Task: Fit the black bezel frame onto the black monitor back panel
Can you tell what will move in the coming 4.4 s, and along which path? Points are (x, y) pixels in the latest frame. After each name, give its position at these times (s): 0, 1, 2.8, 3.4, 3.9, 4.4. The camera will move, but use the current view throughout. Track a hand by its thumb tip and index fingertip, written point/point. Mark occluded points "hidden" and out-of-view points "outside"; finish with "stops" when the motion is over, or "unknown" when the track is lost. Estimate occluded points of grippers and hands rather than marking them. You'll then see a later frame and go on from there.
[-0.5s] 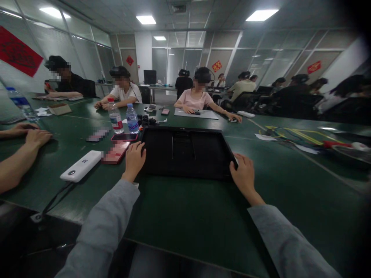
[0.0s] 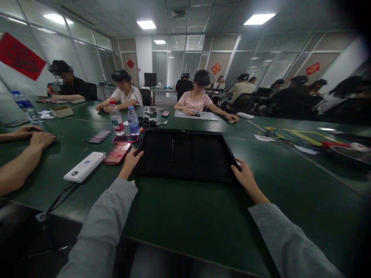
black bezel frame: (185, 154) (214, 151) hidden (189, 141) stops
black monitor back panel: (185, 154) (214, 152) (313, 172) stops
left hand: (180, 150)/(178, 148) (177, 149)/(177, 147) (181, 147)/(176, 142) (178, 143)/(178, 146) (175, 141)/(170, 151) (179, 144)/(176, 151)
right hand: (272, 164)/(276, 158) (294, 163)/(303, 156) unknown

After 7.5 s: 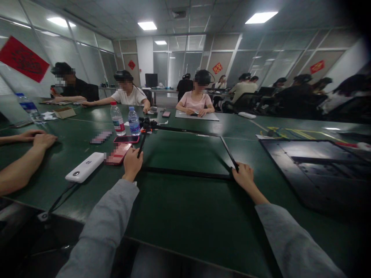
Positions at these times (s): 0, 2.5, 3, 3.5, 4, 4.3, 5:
black bezel frame: (185, 151) (186, 154) (190, 137) (193, 138) (191, 143) (190, 148) (188, 150)
black monitor back panel: (317, 172) hidden hidden (189, 149) stops
left hand: (179, 151)/(178, 148) (193, 166)/(190, 162) (193, 158)/(190, 155) (194, 159)/(190, 155) (198, 163)/(196, 158) (200, 165)/(197, 161) (184, 152)/(182, 148)

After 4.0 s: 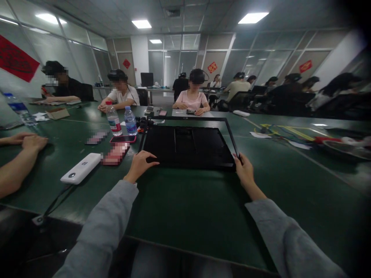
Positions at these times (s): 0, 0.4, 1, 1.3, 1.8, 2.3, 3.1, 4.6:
black bezel frame: (188, 142) (187, 147) (186, 149) (183, 151) stops
left hand: (196, 161)/(193, 157) (197, 164)/(195, 159) (181, 152)/(179, 147) (177, 152)/(175, 150) (189, 150)/(183, 138) (191, 157)/(194, 149) (195, 160)/(197, 151) (194, 159)/(196, 152)
right hand: (276, 157)/(275, 151) (274, 159)/(273, 153) (273, 160)/(274, 156) (269, 160)/(271, 156) (262, 157)/(273, 144) (257, 161)/(254, 155) stops

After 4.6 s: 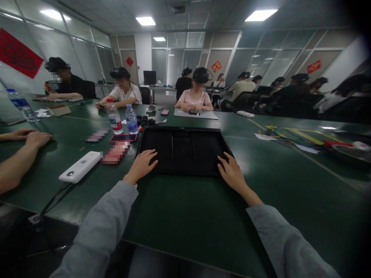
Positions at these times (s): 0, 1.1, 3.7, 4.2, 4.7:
black bezel frame: (184, 151) (184, 151) hidden (271, 140) (211, 142)
black monitor back panel: (184, 152) (184, 152) hidden (313, 169) (313, 169)
left hand: (195, 160)/(196, 152) (188, 153)/(191, 149) (179, 153)/(181, 151) (179, 153)/(181, 151) (180, 148)/(175, 142)

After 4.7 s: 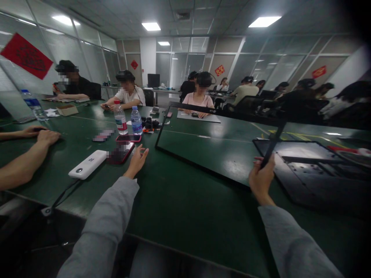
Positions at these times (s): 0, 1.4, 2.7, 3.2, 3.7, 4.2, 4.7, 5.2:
black bezel frame: (216, 143) (193, 151) (185, 154) stops
left hand: (185, 148)/(180, 142) (182, 148)/(182, 151) (181, 154)/(180, 155) (181, 155)/(180, 156) (181, 155)/(181, 156) (181, 155)/(180, 156) (183, 156)/(180, 152) (197, 162)/(194, 157)
right hand: (299, 161)/(313, 151) (282, 163)/(285, 156) (275, 170)/(272, 162) (275, 170)/(271, 163) (275, 170)/(267, 166) stops

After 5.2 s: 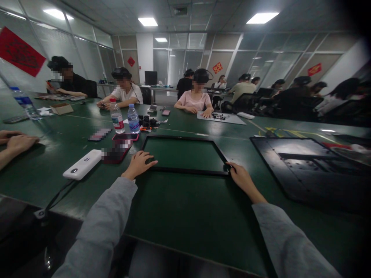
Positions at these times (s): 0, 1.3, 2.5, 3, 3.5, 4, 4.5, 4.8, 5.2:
black bezel frame: (182, 154) (184, 147) (192, 116) (191, 143) (184, 146) (184, 149) (189, 149) (188, 147) (188, 145)
black monitor back panel: (310, 169) hidden (186, 150) stops
left hand: (194, 161)/(191, 156) (196, 161)/(191, 159) (192, 151)/(186, 150) (200, 162)/(194, 158) (203, 175)/(196, 172) (184, 155)/(179, 149) (184, 149)/(182, 145) stops

